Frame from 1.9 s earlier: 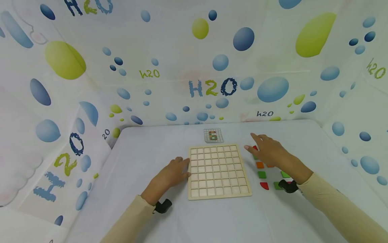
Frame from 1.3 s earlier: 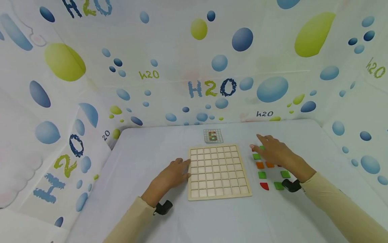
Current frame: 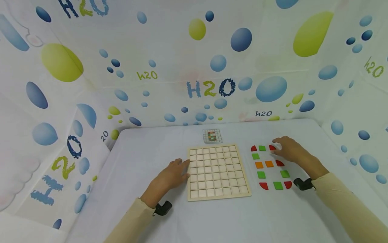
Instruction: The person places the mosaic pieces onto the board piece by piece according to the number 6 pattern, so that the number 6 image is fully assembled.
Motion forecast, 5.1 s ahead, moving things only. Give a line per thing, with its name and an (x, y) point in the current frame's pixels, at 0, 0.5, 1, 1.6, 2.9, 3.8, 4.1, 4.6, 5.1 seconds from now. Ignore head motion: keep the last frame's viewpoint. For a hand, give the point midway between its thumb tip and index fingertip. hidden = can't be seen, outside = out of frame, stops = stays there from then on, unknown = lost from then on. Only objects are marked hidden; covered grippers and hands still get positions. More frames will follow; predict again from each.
red quarter-circle mosaic piece: (272, 148) (272, 148) (272, 147) (273, 147) (256, 144) (238, 148) (233, 151) (226, 153) (222, 154)
right hand: (268, 148) (268, 148) (267, 149) (268, 148) (251, 146) (233, 150) (228, 152) (220, 154) (217, 155)

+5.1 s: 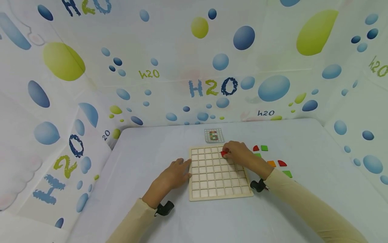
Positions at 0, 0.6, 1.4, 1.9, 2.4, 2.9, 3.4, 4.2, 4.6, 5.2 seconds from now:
right hand: (218, 155) (217, 155) (216, 155) (215, 156) (216, 154) (230, 145) (252, 139) (261, 147) stops

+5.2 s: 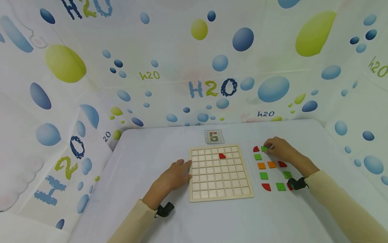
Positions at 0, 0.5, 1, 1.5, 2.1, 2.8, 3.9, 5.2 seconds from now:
green square mosaic piece: (265, 148) (265, 148) (259, 145) (250, 143) (235, 145) (221, 151) (216, 156) (215, 155)
right hand: (259, 150) (259, 149) (255, 146) (246, 144) (230, 146) (217, 152) (212, 158) (212, 156)

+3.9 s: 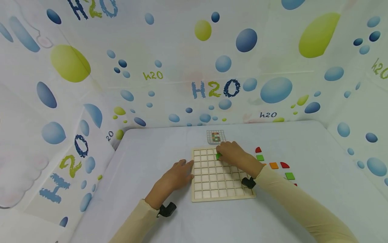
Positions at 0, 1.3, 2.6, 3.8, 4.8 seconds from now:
red quarter-circle mosaic piece: (258, 150) (258, 150) (258, 150) (258, 150) (249, 148)
right hand: (215, 158) (214, 156) (253, 148) (254, 150) (245, 148)

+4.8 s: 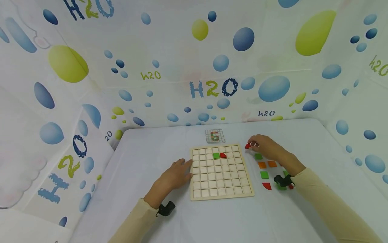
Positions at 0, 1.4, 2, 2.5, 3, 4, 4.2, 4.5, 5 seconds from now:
red quarter-circle mosaic piece: (248, 146) (215, 153) (210, 155) stops
right hand: (244, 147) (210, 153) (206, 156) (206, 158) (206, 158) (209, 156) (217, 153) (227, 150) (242, 149)

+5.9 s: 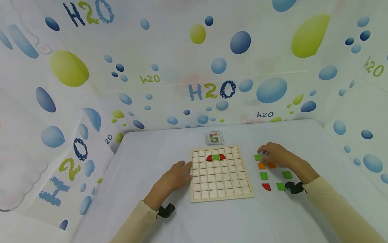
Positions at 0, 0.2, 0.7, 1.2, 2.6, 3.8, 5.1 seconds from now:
green square mosaic piece: (258, 157) (258, 157) (258, 157) (258, 157) (240, 155) (216, 162) (210, 164)
right hand: (254, 158) (253, 158) (253, 158) (252, 158) (236, 156) (211, 163) (205, 165)

